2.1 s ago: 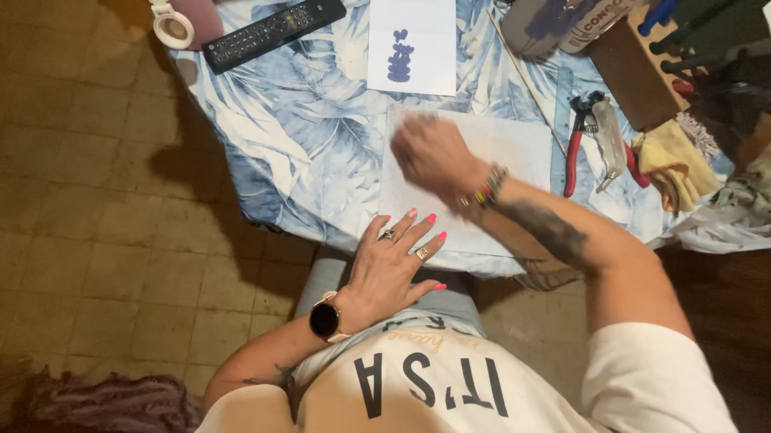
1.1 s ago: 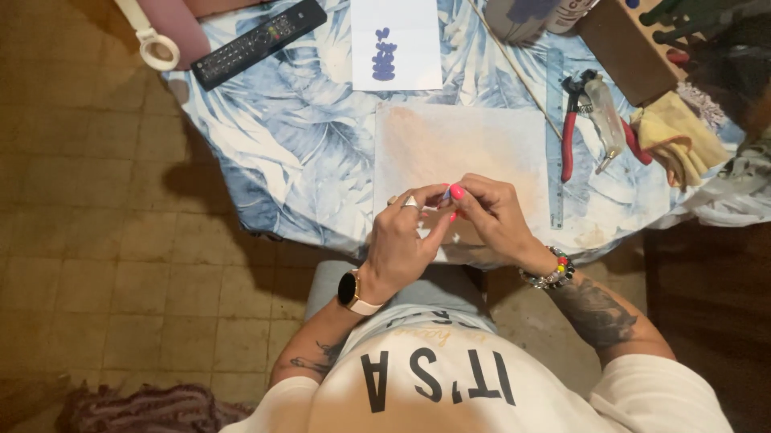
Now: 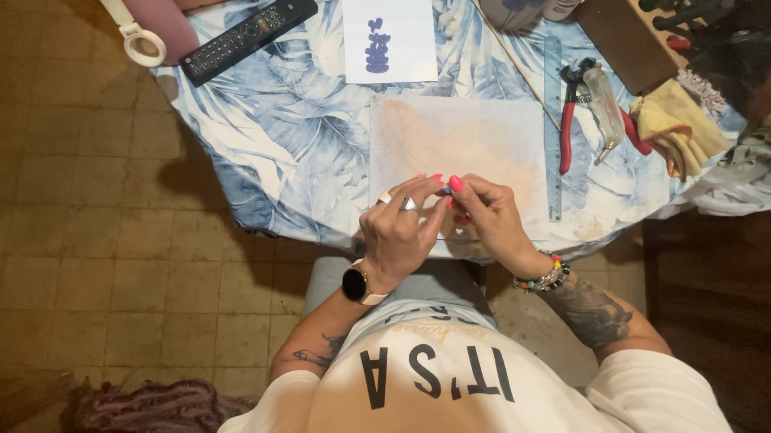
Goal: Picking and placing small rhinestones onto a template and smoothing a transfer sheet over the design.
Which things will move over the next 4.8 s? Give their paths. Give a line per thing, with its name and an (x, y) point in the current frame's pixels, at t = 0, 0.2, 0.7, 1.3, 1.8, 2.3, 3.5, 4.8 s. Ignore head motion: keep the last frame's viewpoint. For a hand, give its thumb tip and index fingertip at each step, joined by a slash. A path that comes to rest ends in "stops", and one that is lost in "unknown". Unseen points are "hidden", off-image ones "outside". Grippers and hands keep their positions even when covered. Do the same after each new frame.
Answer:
left hand: (447, 197)/(440, 188) (444, 198)/(437, 190) (439, 203)/(435, 192) (440, 260)/(431, 222) (435, 285)/(431, 238) (430, 284)/(429, 236) (429, 278)/(434, 231) (429, 242)/(427, 219)
right hand: (451, 182)/(453, 213) (446, 187)/(444, 215) (443, 193)/(441, 216) (474, 206)/(485, 211) (384, 129)/(394, 133) (449, 214)/(453, 211) (494, 236)/(490, 226) (468, 221)/(470, 209)

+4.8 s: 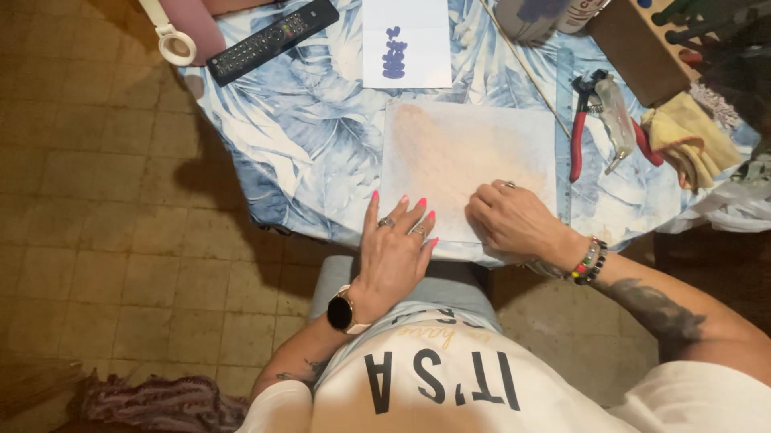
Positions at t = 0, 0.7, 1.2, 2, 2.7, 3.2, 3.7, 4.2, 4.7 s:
left hand: (436, 240)/(435, 218) (440, 254)/(433, 221) (446, 218)/(447, 191) (442, 216)/(444, 198) (433, 255)/(431, 224) (433, 257)/(430, 223) (433, 261)/(428, 225) (457, 238)/(446, 202) (456, 209)/(454, 201)
right hand: (475, 222)/(477, 211) (515, 227)/(509, 219) (448, 198)/(447, 226) (448, 200)/(445, 228) (461, 219)/(464, 220) (415, 192)/(426, 192) (394, 162)/(403, 162) (461, 203)/(460, 215) (461, 201)/(456, 217)

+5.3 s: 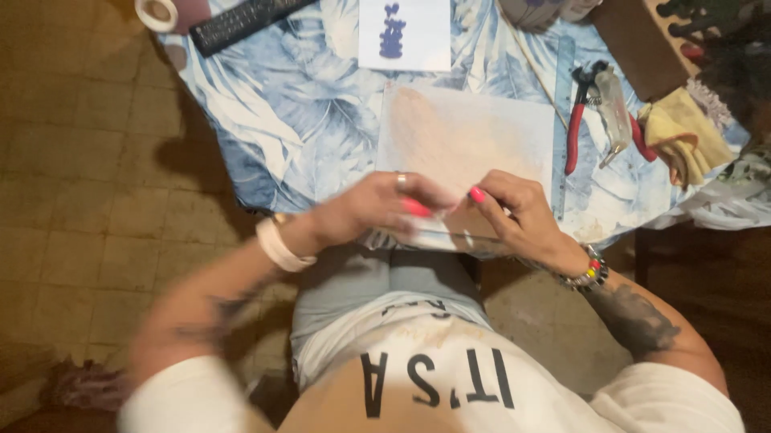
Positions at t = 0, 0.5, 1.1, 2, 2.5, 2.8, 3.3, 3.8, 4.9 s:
left hand: (428, 218)/(439, 195) (358, 191)/(349, 198) (467, 184)/(452, 177) (464, 181)/(450, 183) (459, 182)/(447, 187) (435, 218)/(433, 198) (412, 281)/(424, 230) (404, 282)/(422, 231) (447, 227)/(445, 188)
right hand: (471, 190)/(471, 207) (478, 188)/(477, 206) (478, 183)/(471, 198) (469, 188)/(463, 200) (471, 187)/(467, 206) (466, 187)/(464, 208) (448, 210)/(446, 204) (456, 221)/(459, 214) (470, 197)/(475, 212)

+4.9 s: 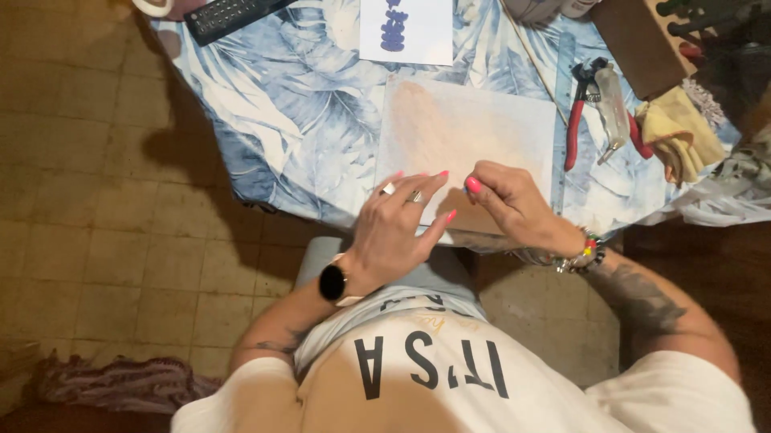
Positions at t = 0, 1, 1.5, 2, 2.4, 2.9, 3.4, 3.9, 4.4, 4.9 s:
small blue mosaic piece: (466, 186) hidden hidden (457, 185) (458, 169) (460, 146) (458, 152) hidden hidden hidden
left hand: (448, 219)/(447, 179) (435, 227)/(430, 199) (433, 245)/(424, 204) (450, 207)/(448, 173) (462, 140)/(459, 156) (455, 142)/(471, 131) (451, 147)/(469, 135) (446, 150)/(447, 142) (414, 112)/(411, 104) (381, 115)/(375, 100)
right hand: (471, 189)/(475, 204) (419, 140)/(425, 135) (412, 180)/(420, 177) (478, 194)/(477, 192) (471, 152)/(452, 173) (470, 142)/(451, 163) (471, 151)/(450, 171) (447, 148)/(435, 169) (433, 94)/(431, 97) outside

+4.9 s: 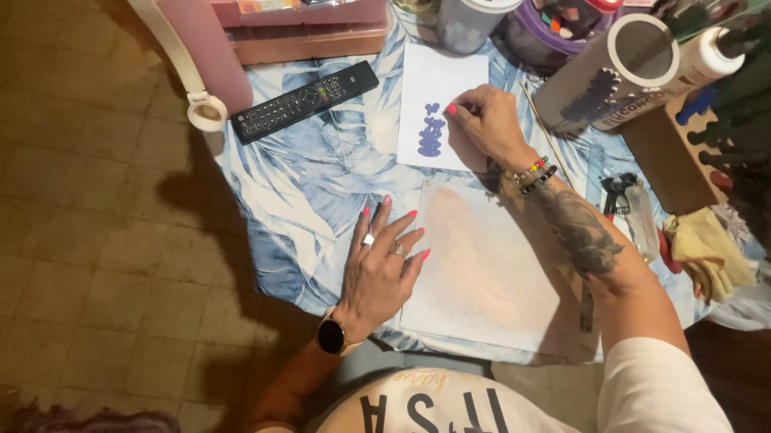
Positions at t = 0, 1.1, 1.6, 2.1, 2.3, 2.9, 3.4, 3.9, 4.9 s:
small blue mosaic piece: hidden hidden hidden hidden hidden hidden hidden (433, 109) (491, 211)
left hand: (426, 250)/(421, 234) (420, 250)/(418, 236) (418, 249)/(416, 237) (418, 249)/(416, 238) (417, 248)/(415, 237) (416, 248)/(414, 237) (415, 246)/(413, 237) (414, 247)/(413, 238) (466, 255)/(475, 241)
right hand: (452, 108)/(453, 105) (461, 108)/(460, 108) (448, 115)/(448, 110) (447, 116)/(445, 111) (447, 117)/(444, 113) (446, 118)/(443, 112) (446, 105)/(439, 100) (443, 109)/(432, 101) (492, 215)/(497, 206)

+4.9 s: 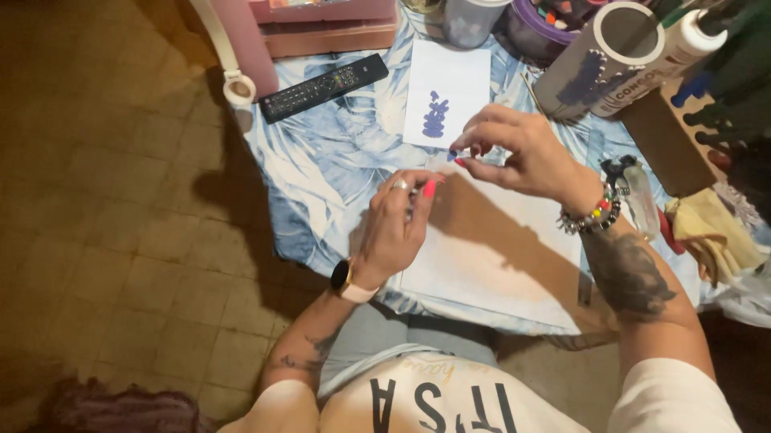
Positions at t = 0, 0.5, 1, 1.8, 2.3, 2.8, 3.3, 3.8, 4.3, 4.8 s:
small blue mosaic piece: (453, 154) (485, 254) hidden hidden hidden hidden hidden hidden hidden (500, 280)
left hand: (428, 187)/(439, 178) (476, 251)/(479, 264) (476, 273)/(475, 279) (480, 359)/(476, 301) (474, 359)/(476, 298) (473, 361)/(476, 302) (470, 363)/(475, 304) (468, 362)/(476, 302) (465, 360)/(474, 302) (490, 309)/(491, 272)
right hand: (455, 158)/(457, 149) (491, 254)/(491, 243) (484, 260)/(491, 270) (473, 255)/(481, 257) (526, 291)/(531, 293) (461, 247)/(470, 246) (438, 232)/(446, 230) (524, 294)/(530, 293) (521, 293)/(525, 291) (508, 277)/(506, 295)

